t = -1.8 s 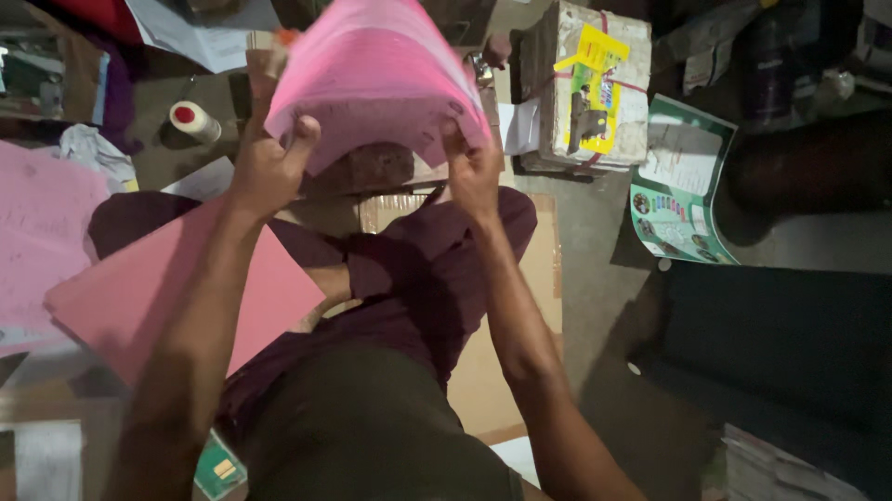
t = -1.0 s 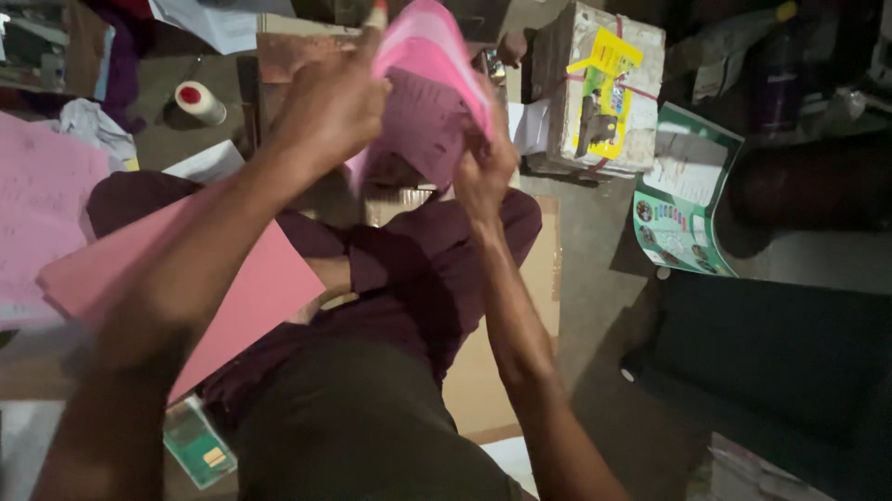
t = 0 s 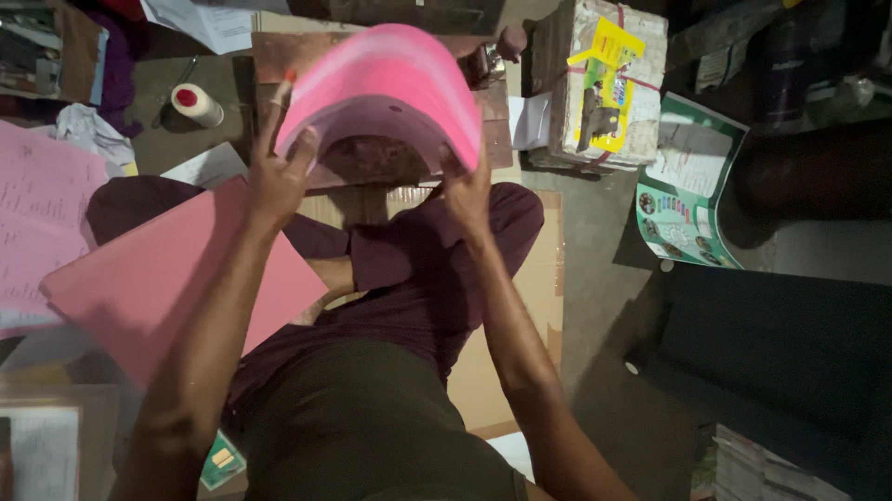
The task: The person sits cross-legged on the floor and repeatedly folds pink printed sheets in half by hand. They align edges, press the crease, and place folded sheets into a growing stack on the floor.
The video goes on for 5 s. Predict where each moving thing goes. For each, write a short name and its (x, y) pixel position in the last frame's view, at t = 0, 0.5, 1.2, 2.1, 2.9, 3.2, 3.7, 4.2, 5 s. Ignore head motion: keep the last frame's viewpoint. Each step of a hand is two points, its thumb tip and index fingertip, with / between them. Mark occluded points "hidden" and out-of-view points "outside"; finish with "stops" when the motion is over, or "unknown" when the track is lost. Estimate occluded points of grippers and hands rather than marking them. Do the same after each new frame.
stack of pink and white printed sheets: (382, 92) (392, 94) (382, 79) (374, 152) (399, 77) (430, 101) (399, 104) (389, 103) (368, 108)
left hand: (307, 127)/(288, 94) (320, 103)/(304, 107) (322, 111)/(277, 56) (335, 170)/(302, 135) (335, 87)/(319, 49) (401, 97)/(411, 29) (319, 118)/(311, 79) (309, 109)/(282, 71) (320, 122)/(306, 83)
right hand: (446, 144)/(457, 127) (454, 116)/(455, 112) (446, 126)/(480, 56) (421, 164)/(422, 156) (459, 116)/(459, 97) (437, 142)/(439, 128) (477, 131)/(491, 96) (463, 133)/(484, 83) (433, 114)/(434, 103)

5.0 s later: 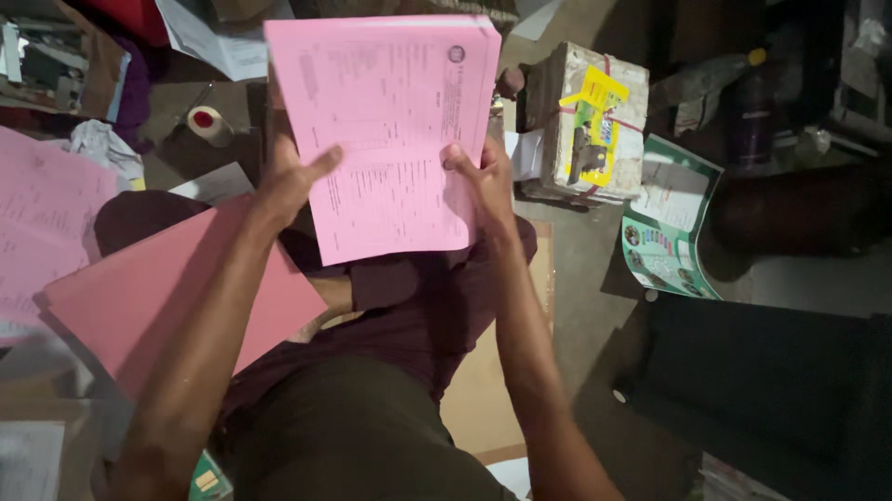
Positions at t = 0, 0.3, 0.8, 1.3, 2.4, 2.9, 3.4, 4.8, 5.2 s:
stack of pink and white printed sheets: (389, 139) (414, 126) (413, 139) (382, 156) (384, 151) (380, 153) (377, 152) (403, 177) (389, 156)
left hand: (344, 150)/(332, 113) (362, 149)/(339, 141) (356, 156)/(321, 112) (334, 153)/(285, 119) (383, 195)/(378, 146) (382, 193)/(377, 146) (377, 195)/(369, 151) (416, 168)/(413, 170) (394, 146)/(388, 150)
right hand: (449, 148)/(450, 137) (456, 155)/(467, 139) (442, 171)/(445, 163) (428, 163)/(433, 153) (421, 178)/(444, 139) (418, 171)/(431, 133) (417, 143)/(420, 112) (431, 202)/(425, 168) (432, 167)/(450, 135)

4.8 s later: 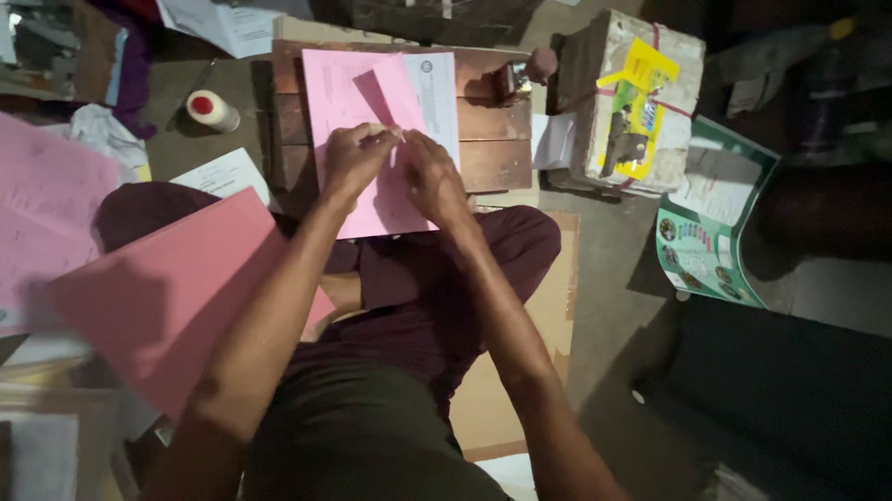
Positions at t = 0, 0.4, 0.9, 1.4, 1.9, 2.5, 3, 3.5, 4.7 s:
stack of pink and white printed sheets: (385, 143) (369, 120) (369, 128) (372, 127) (378, 128) (379, 136) stops
left hand: (397, 132)/(395, 135) (373, 109)/(368, 114) (356, 112)/(357, 117) (358, 110)/(361, 117) (363, 116)/(364, 121) (365, 123)/(362, 121) (363, 124)/(361, 127) (364, 122)/(362, 123) (369, 125)/(369, 126)
right hand: (416, 169)/(408, 133) (416, 132)/(434, 95) (399, 143)/(400, 124) (460, 115)/(465, 100) (728, 67)/(733, 10) (454, 132)/(456, 128) (453, 123)/(445, 127) (430, 122)/(451, 100) (403, 146)/(393, 111)

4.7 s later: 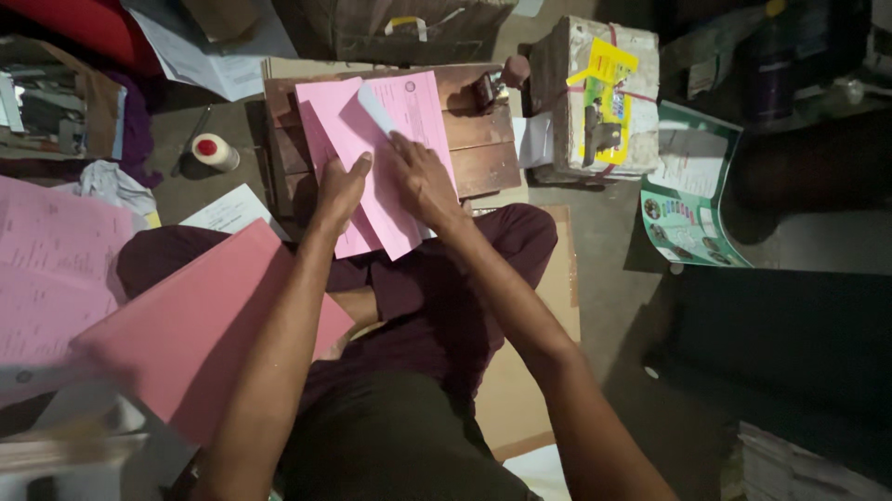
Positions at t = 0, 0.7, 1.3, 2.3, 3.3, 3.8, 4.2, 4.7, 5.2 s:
stack of pink and white printed sheets: (382, 164) (383, 165) (382, 161) (456, 223) (375, 161) stops
left hand: (368, 156)/(368, 157) (368, 158)/(366, 161) (368, 156)/(367, 157) (445, 214)/(440, 212) (360, 155)/(358, 153) (362, 149)/(360, 165) (351, 140)/(359, 155) (355, 149)/(361, 153) (356, 155)/(359, 169)
right hand: (402, 173)/(390, 141) (420, 148)/(420, 119) (410, 142)/(414, 116) (487, 201)/(491, 166) (411, 138)/(414, 95) (411, 189)/(417, 159) (378, 221)/(370, 186) (427, 168)/(440, 136) (392, 189)/(379, 159)

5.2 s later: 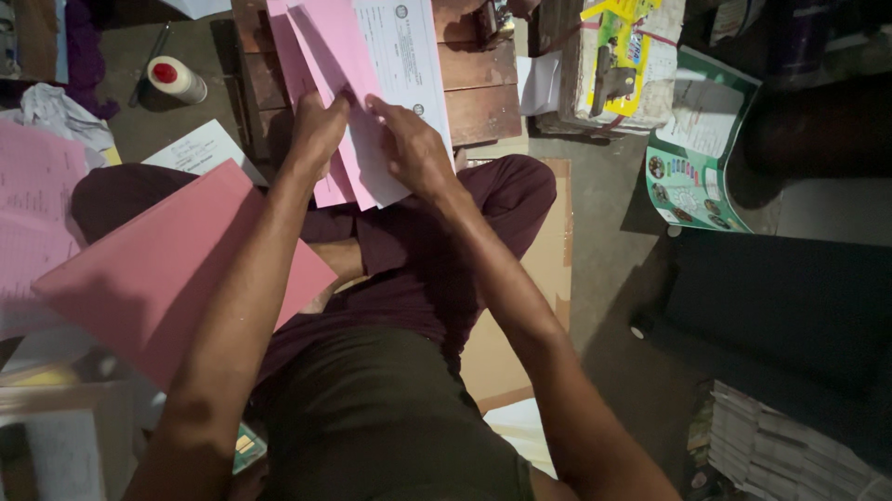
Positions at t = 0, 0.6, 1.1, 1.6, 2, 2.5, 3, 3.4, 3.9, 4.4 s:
right hand: (388, 135)/(374, 98) (378, 112)/(403, 69) (414, 98)/(410, 69) (424, 104)/(436, 74) (426, 138)/(445, 123) (415, 148)/(436, 105) (359, 161)/(360, 118) (436, 88)/(445, 61) (429, 105)/(429, 105) (445, 95)/(435, 105)

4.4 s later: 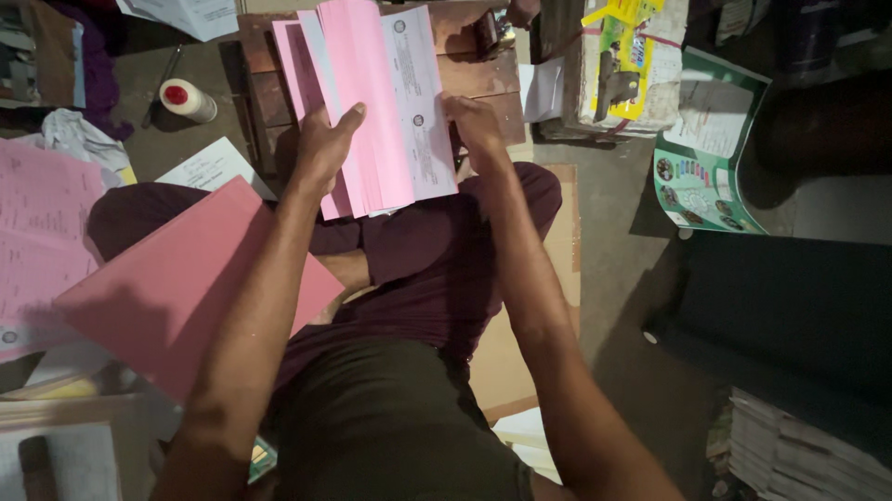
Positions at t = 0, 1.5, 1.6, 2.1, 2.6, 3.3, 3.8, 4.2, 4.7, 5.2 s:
right hand: (447, 100)/(438, 111) (413, 103)/(431, 52) (414, 103)/(410, 67) (406, 120)/(398, 90) (415, 103)/(415, 71) (379, 126)/(385, 99) (408, 105)/(413, 70) (410, 98)/(419, 59) (410, 135)/(403, 97) (403, 108)/(417, 54)

